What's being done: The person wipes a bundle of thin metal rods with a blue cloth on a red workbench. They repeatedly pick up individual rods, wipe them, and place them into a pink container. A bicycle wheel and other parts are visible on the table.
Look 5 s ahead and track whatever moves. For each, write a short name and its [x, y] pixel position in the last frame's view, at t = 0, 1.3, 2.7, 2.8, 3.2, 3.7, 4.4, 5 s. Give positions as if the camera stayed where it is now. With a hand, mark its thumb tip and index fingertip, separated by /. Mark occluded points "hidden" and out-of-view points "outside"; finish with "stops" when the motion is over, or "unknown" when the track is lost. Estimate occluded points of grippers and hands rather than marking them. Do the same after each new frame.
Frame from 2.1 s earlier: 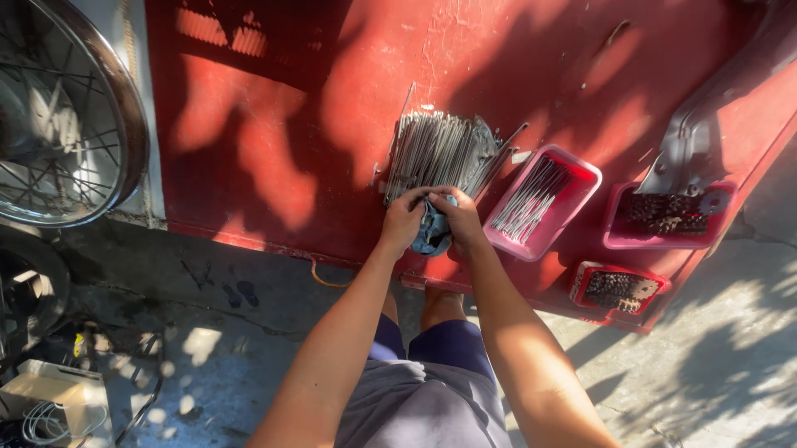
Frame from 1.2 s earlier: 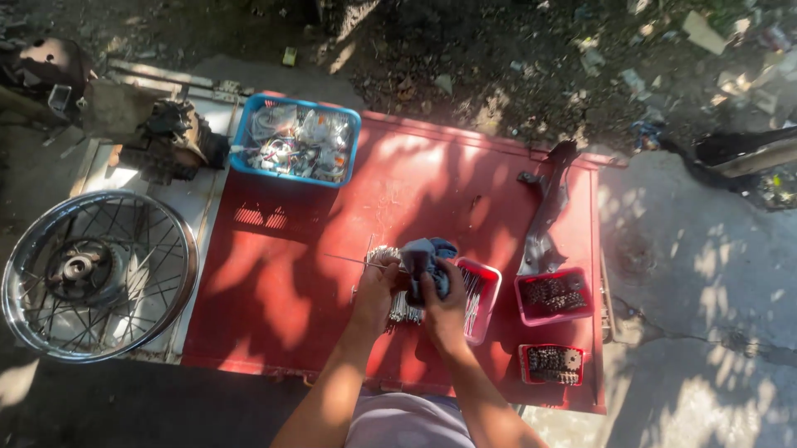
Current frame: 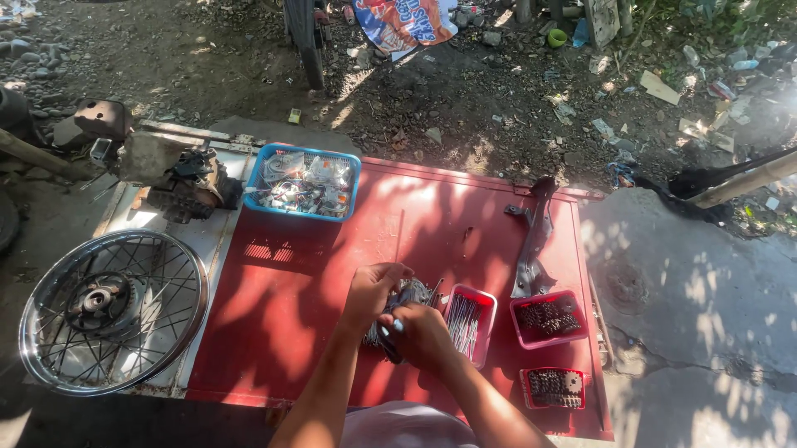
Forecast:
blue cloth: [394, 333] [411, 317] [420, 294] [419, 303] [420, 309] [411, 304] [419, 308] [414, 313]
thin metal spoke: [398, 251] [394, 259] [383, 246] [390, 248] [377, 251] [377, 239] [403, 272] [388, 253]
left hand: [399, 270]/[409, 275] [397, 263]/[411, 266] [412, 270]/[411, 264] [418, 273]/[420, 265] [404, 267]/[407, 256] [396, 270]/[401, 261] [423, 285]/[430, 275] [399, 265]/[404, 257]
right hand: [381, 321]/[399, 334] [407, 303]/[411, 313] [423, 288]/[410, 301] [425, 284]/[412, 299] [440, 272]/[422, 287] [411, 289]/[408, 306] [421, 287]/[419, 299] [417, 289]/[416, 308]

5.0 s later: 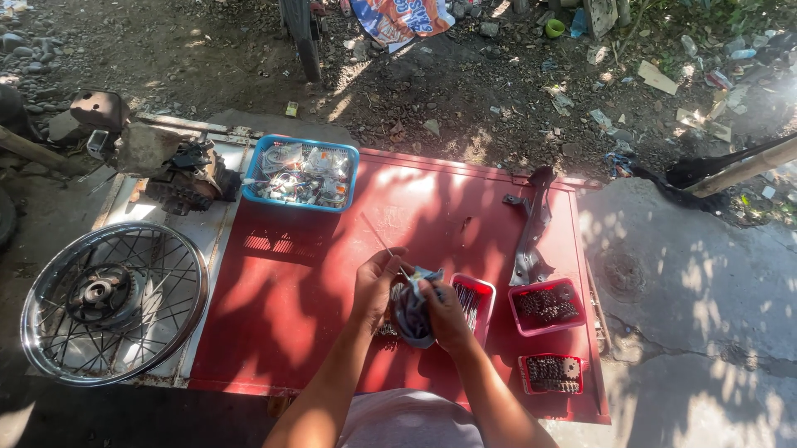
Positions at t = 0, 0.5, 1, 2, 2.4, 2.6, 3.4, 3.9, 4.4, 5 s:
blue cloth: [413, 305] [439, 283] [417, 299] [425, 260] [485, 238] [481, 252] [480, 255] [488, 247] [489, 247] [470, 262]
thin metal spoke: [386, 246] [404, 282] [395, 242] [465, 232] [488, 253] [482, 260] [481, 259] [464, 262] [461, 261] [457, 265]
left hand: [398, 258]/[402, 250] [421, 275]/[430, 272] [404, 254]/[419, 259] [424, 275]/[420, 297] [440, 276]/[433, 306] [433, 275]/[431, 309] [428, 274]/[427, 311] [414, 272]/[411, 295] [409, 267]/[404, 288] [403, 261]/[404, 293]
right hand: [416, 281]/[415, 300] [452, 258]/[449, 279] [412, 279]/[414, 297] [436, 269]/[428, 268] [502, 227]/[486, 230] [504, 253]/[489, 248] [498, 251]/[484, 251] [509, 243]/[499, 242] [511, 242]/[500, 239] [495, 260]/[481, 256]

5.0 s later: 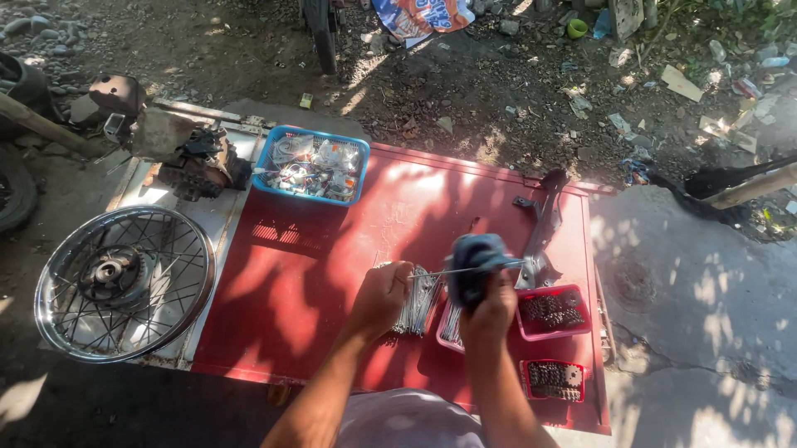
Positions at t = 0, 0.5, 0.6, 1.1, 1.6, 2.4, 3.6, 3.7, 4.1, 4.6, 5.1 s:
blue cloth: [474, 268] [447, 264] [452, 265] [473, 265] [460, 262] [416, 271] [419, 288] [418, 289] [422, 302] [412, 295] [450, 294]
thin metal spoke: [461, 270] [472, 266] [475, 261] [478, 263] [476, 254] [437, 250] [440, 244] [438, 247] [427, 257] [418, 253] [460, 278]
left hand: [406, 264]/[406, 296] [449, 277]/[439, 305] [443, 277]/[435, 302] [435, 275]/[428, 305] [428, 277]/[422, 310] [419, 278]/[414, 310] [409, 281]/[407, 309] [407, 279]/[405, 305] [407, 283]/[401, 315] [407, 278]/[402, 300] [421, 289]/[413, 321]
right hand: [500, 267]/[487, 262] [453, 268]/[450, 273] [458, 269]/[457, 272] [489, 259]/[480, 259] [475, 261]/[468, 260] [427, 276]/[424, 282] [413, 290]/[412, 279] [413, 290]/[410, 280] [412, 285]/[424, 282] [415, 289]/[404, 289] [479, 261]/[458, 273]

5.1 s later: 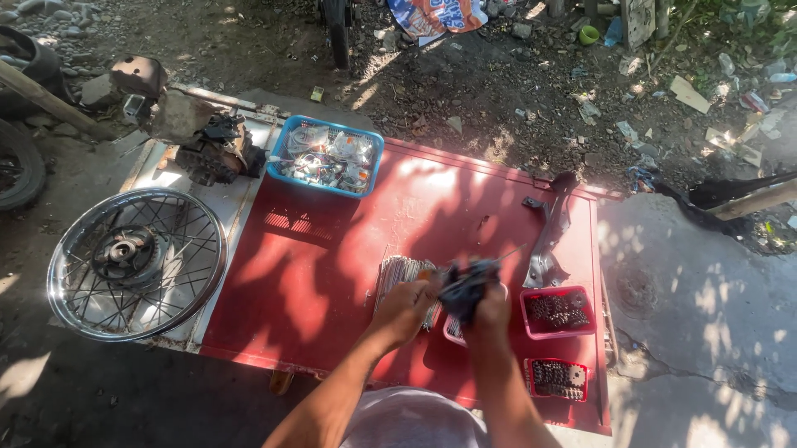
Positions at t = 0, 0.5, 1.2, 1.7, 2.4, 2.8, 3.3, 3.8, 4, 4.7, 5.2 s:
blue cloth: [464, 289] [457, 282] [490, 282] [492, 279] [420, 302] [432, 302] [518, 295] [552, 302] [592, 295] [504, 313] [480, 341]
thin metal spoke: [476, 273] [465, 265] [454, 269] [442, 265] [454, 266] [464, 275] [530, 290] [552, 305] [592, 313] [498, 294] [479, 314]
left hand: [438, 281]/[427, 314] [428, 259]/[426, 297] [406, 260]/[402, 289] [393, 252]/[390, 284] [405, 263]/[407, 297] [437, 282]/[432, 302] [499, 286]/[483, 309] [528, 304]/[519, 326] [545, 313]/[534, 328] [483, 276]/[499, 296] [480, 325]/[477, 327]
right hand: [494, 257]/[474, 268] [485, 258]/[469, 275] [514, 250]/[502, 257] [505, 257]/[499, 262] [434, 277]/[431, 285] [438, 287]/[429, 295] [553, 288]/[533, 284] [580, 288]/[567, 290] [601, 312]/[616, 292] [502, 308]/[499, 307] [478, 332]/[480, 336]

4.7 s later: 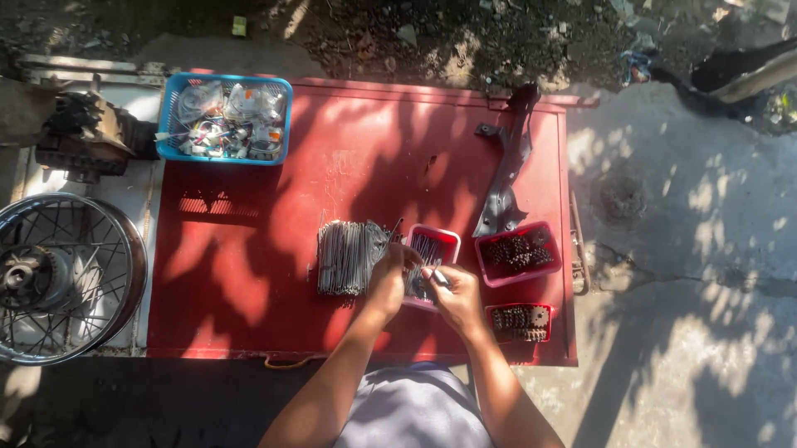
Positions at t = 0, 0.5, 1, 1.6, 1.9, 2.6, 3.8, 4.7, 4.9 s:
blue cloth: [427, 283] [428, 294] [422, 292] [389, 293] [374, 277] [365, 287] [342, 297] [348, 286] [349, 288]
thin metal spoke: [392, 236] [392, 236] [392, 236] [392, 236] [392, 236] [360, 238] [306, 265] [267, 241] [303, 239]
left hand: [399, 245]/[424, 261] [424, 280]/[424, 279] [423, 267]/[414, 264] [382, 273]/[386, 274] [366, 264]/[365, 256] [362, 263]/[364, 261] [302, 261]/[309, 258] [327, 245]/[341, 251] [338, 257]/[348, 257]
right hand: [425, 276]/[421, 276] [425, 285]/[428, 288] [415, 272]/[420, 279] [388, 267]/[388, 271] [374, 253]/[379, 252] [356, 272]/[360, 270] [358, 262]/[352, 282] [336, 274]/[354, 279] [345, 262]/[345, 251]

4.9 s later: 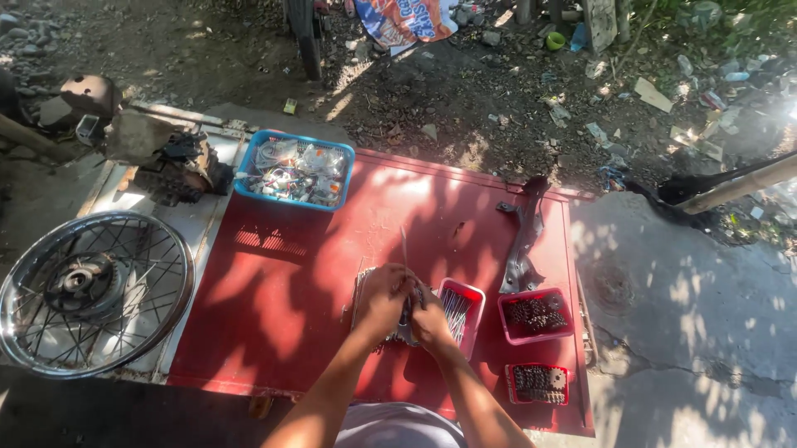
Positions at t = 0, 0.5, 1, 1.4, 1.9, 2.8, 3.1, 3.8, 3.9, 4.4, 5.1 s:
blue cloth: [407, 311] [419, 296] [385, 297] [393, 304] [414, 269] [411, 277] [391, 297] [388, 308] [393, 313] [412, 256] hidden
thin metal spoke: [405, 253] [400, 289] [373, 240] [393, 214] [389, 289] [390, 299] [366, 219] [375, 212] [394, 226] [421, 310] hidden
left hand: [411, 278]/[417, 281] [421, 293]/[427, 284] [378, 253]/[392, 261] [401, 251]/[405, 260] [412, 276]/[418, 273] [419, 275]/[421, 270] [383, 244]/[392, 243] [395, 242]/[404, 251] [412, 256]/[402, 259] [426, 285]/[427, 281] [420, 285]/[419, 288]
right hand: [408, 288]/[405, 282] [424, 265]/[416, 279] [384, 283]/[381, 299] [391, 279]/[386, 297] [421, 250]/[410, 273] [426, 244]/[412, 251] [394, 262]/[390, 281] [393, 268]/[383, 282] [395, 254]/[381, 276] [415, 242]/[406, 264] [403, 260]/[397, 277]

